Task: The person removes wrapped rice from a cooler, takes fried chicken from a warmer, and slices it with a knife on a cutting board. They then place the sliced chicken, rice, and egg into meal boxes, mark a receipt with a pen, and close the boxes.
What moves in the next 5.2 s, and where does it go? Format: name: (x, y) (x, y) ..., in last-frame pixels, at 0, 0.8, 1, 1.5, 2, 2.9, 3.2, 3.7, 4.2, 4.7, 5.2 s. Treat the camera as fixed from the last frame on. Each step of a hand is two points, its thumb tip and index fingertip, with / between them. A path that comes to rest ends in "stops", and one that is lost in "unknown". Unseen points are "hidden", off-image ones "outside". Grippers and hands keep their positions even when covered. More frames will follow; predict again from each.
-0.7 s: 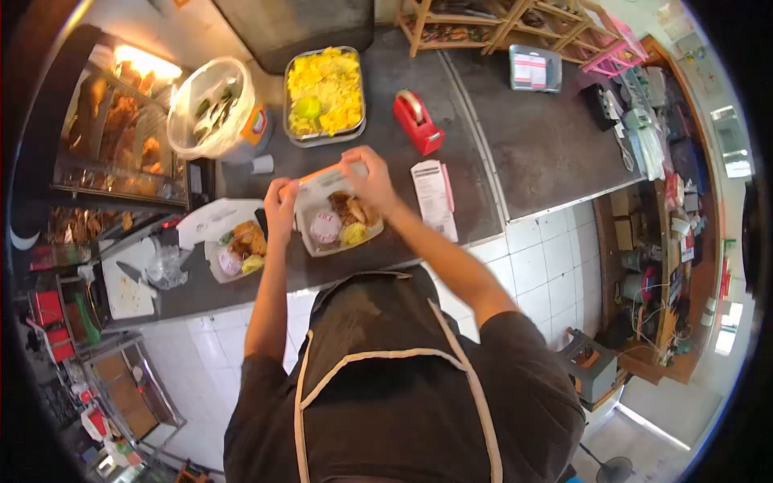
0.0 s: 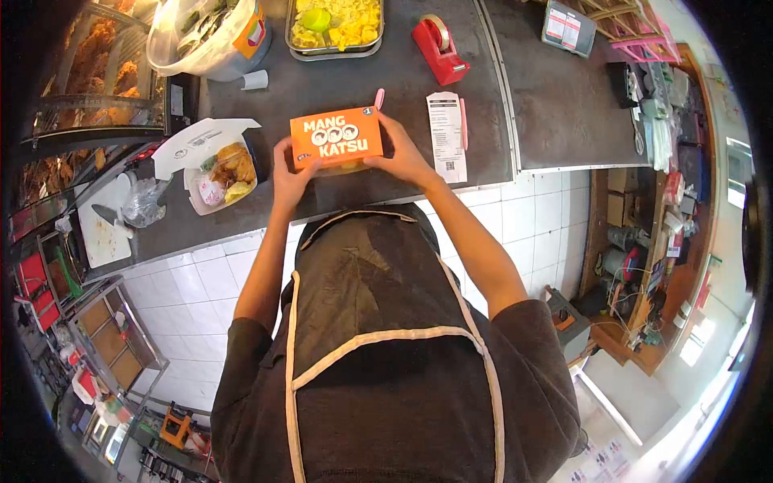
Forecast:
orange Mang Katsu meal box: (337, 139) (340, 162) (340, 164) (346, 168) (355, 153) (399, 153) (364, 143) (343, 152) (277, 241) stops
meal box with chicken, rice and egg: (215, 168) (215, 168) (215, 168) (215, 168) (215, 168) (215, 168) (215, 168) (215, 168) (215, 168) (282, 151) (343, 145)
piece of clear tape: hidden hidden hidden hidden (458, 65) (461, 97) (382, 168) (376, 165) hidden hidden hidden
left hand: (318, 164)/(303, 147) (329, 197)/(307, 167) (334, 202)/(321, 167) (337, 210)/(338, 173) (369, 175)/(345, 156) (381, 167)/(371, 147) (376, 164)/(362, 140) (362, 166)/(349, 152) (191, 202)/(183, 202) (263, 203)/(252, 191) (277, 144)/(261, 125)
right hand: (367, 161)/(379, 112) (380, 177)/(379, 147) (382, 175)/(385, 159) (399, 180)/(389, 174) (465, 54)/(478, 49) (461, 102)/(463, 104) (385, 170)/(386, 170) (370, 167)/(388, 171) (256, 180)/(258, 160) (331, 130)/(346, 137) (377, 85)/(388, 67)

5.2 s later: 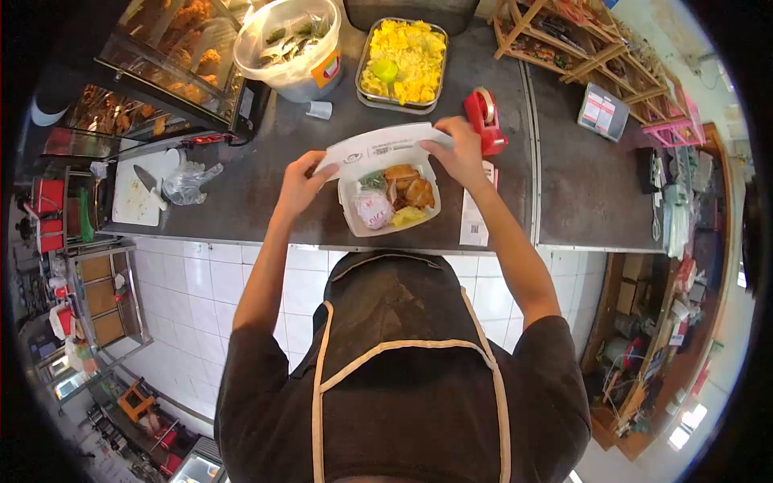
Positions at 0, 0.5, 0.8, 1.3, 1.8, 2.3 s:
meal box with chicken, rice and egg: (388, 187) (390, 185) (383, 188) (379, 200) (379, 203) (385, 207)
left hand: (334, 170)/(323, 150) (330, 139)/(338, 149) (336, 145)/(335, 144) (329, 156)/(335, 154) (348, 150)/(331, 161) (352, 157)/(348, 149)
right hand: (427, 142)/(439, 128) (424, 131)/(422, 129) (418, 132)/(408, 123) (414, 133)/(410, 130) (405, 134)/(397, 138) (395, 150)/(391, 145)

